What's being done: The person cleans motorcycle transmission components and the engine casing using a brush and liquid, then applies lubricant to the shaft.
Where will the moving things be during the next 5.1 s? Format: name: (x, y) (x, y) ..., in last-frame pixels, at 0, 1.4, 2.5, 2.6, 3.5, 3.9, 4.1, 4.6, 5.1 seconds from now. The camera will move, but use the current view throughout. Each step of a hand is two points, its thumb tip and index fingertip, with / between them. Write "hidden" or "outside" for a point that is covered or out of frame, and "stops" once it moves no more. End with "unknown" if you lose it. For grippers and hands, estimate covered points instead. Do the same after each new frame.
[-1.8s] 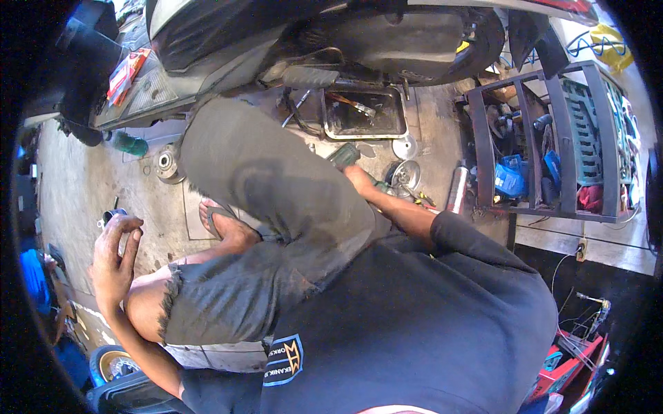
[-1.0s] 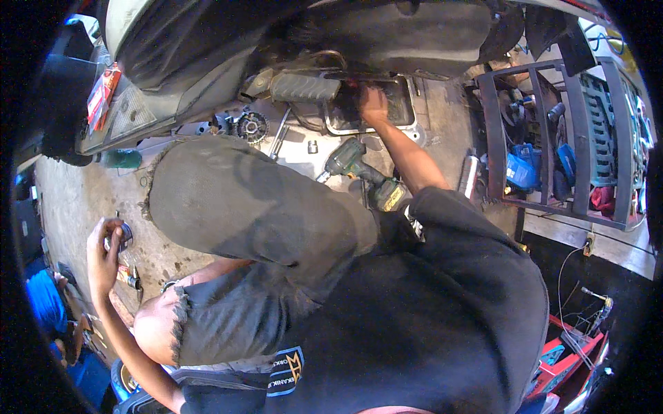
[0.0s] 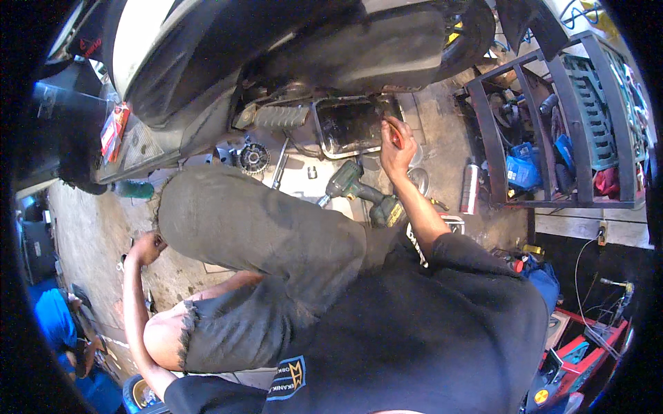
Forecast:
orange-handled cleaning brush: (391, 126) (429, 109) (351, 126) (349, 128) (357, 139) (323, 118) (340, 114) (280, 128) (295, 115)
left hand: (163, 245)/(162, 238) (145, 257)/(145, 255) (144, 263)/(146, 260) (144, 264)/(145, 262) (145, 263)/(144, 260) (144, 267)/(143, 265) (144, 270)/(143, 267) (143, 266)/(142, 261) (142, 273)/(141, 269)
right hand: (381, 125)/(385, 119) (418, 102)/(420, 98) (343, 116)/(346, 113) (338, 121)/(342, 118) (343, 134)/(343, 127) (305, 119)/(311, 122) (316, 109)/(323, 120) (271, 133)/(267, 122) (277, 117)/(277, 115)

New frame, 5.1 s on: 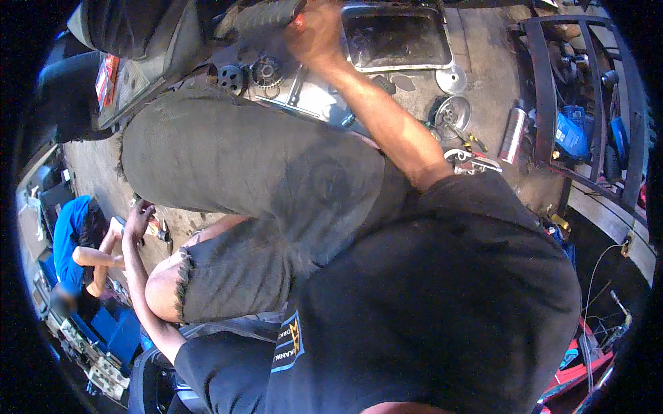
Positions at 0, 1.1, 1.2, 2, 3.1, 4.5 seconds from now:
orange-handled cleaning brush: (299, 19) (312, 31) (322, 33) (466, 30) (388, 38) (439, 47)
right hand: (280, 23)/(280, 21) (298, 28)/(306, 24) (305, 26)/(313, 23) (460, 23)/(463, 14) (385, 38)/(387, 33) (424, 38)/(426, 33)

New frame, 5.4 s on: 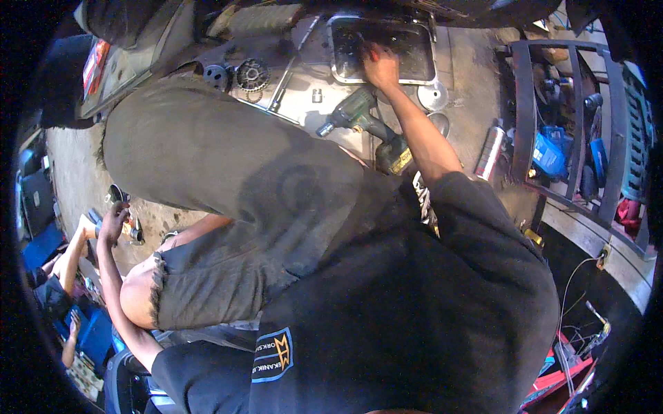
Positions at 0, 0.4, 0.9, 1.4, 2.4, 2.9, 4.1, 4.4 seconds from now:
orange-handled cleaning brush: (368, 48) (358, 35) (331, 33) (452, 45) (345, 50) (415, 48) (338, 20) (291, 37)
right hand: (364, 55)/(366, 48) (333, 16)/(341, 12) (315, 36)/(312, 23) (451, 41)/(456, 34) (336, 40)/(341, 34) (399, 42)/(401, 46) (304, 19)/(308, 24) (280, 34)/(287, 34)

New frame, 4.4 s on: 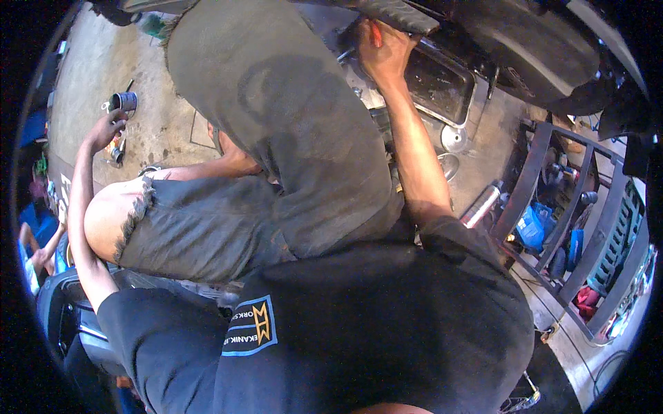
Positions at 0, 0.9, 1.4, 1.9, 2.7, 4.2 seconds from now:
orange-handled cleaning brush: (375, 33) (391, 47) (462, 97) (457, 93) (490, 116) hidden
left hand: (124, 122)/(125, 120) (125, 124)/(129, 115) (138, 127)/(138, 122) (133, 117)/(133, 115) (117, 123)/(119, 121) (124, 188)/(123, 185)
right hand: (368, 25)/(373, 29) (386, 39)/(390, 37) (463, 68)/(466, 68) (451, 78)/(456, 82) (477, 108)/(483, 102) (444, 134)/(447, 128)

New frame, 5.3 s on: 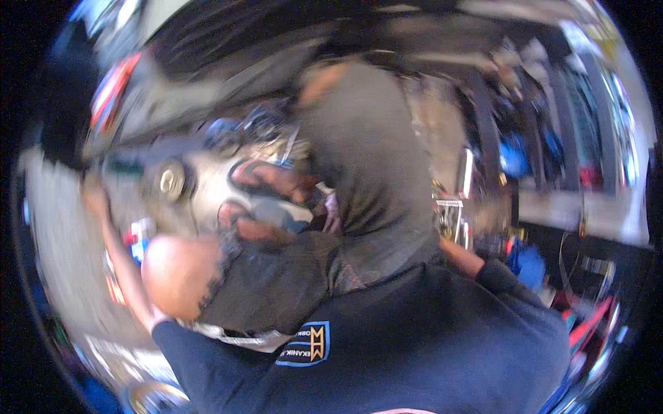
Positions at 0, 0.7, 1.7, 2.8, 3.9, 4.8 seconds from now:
green plastic bottle: (122, 166) (122, 166) (122, 166) (122, 166) (198, 220) (201, 204)
air blow gun with coiled blue hose: hidden hidden (492, 57) (441, 175) (495, 133) (151, 187)
left hand: (103, 168)/(99, 163) (128, 172)/(117, 165) (128, 218)/(100, 210) (108, 218)/(92, 215) (189, 225)/(176, 221) (182, 218)/(168, 218)
right hand: (408, 227)/(411, 221) (415, 200)/(414, 194) (485, 60)/(493, 56) (441, 187)/(447, 168) (485, 144)/(488, 138) (145, 211)/(153, 192)

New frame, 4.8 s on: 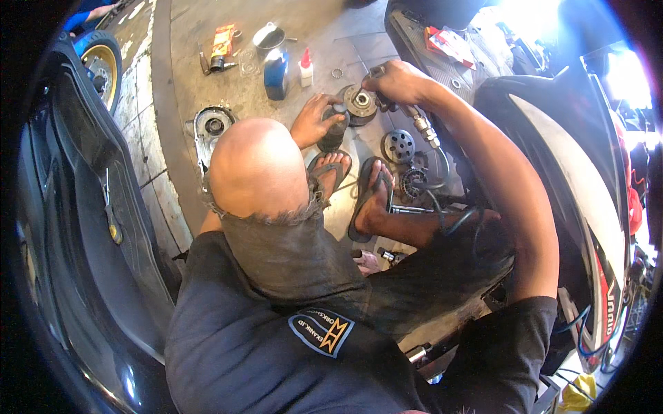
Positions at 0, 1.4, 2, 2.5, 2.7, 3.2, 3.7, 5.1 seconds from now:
right hand: (364, 85)/(376, 91) (348, 92)/(359, 87) (367, 95)/(363, 91) (375, 94)/(361, 90) (375, 92)/(365, 90) (365, 90)/(359, 89) (367, 92)/(363, 90) (361, 89)/(358, 85)

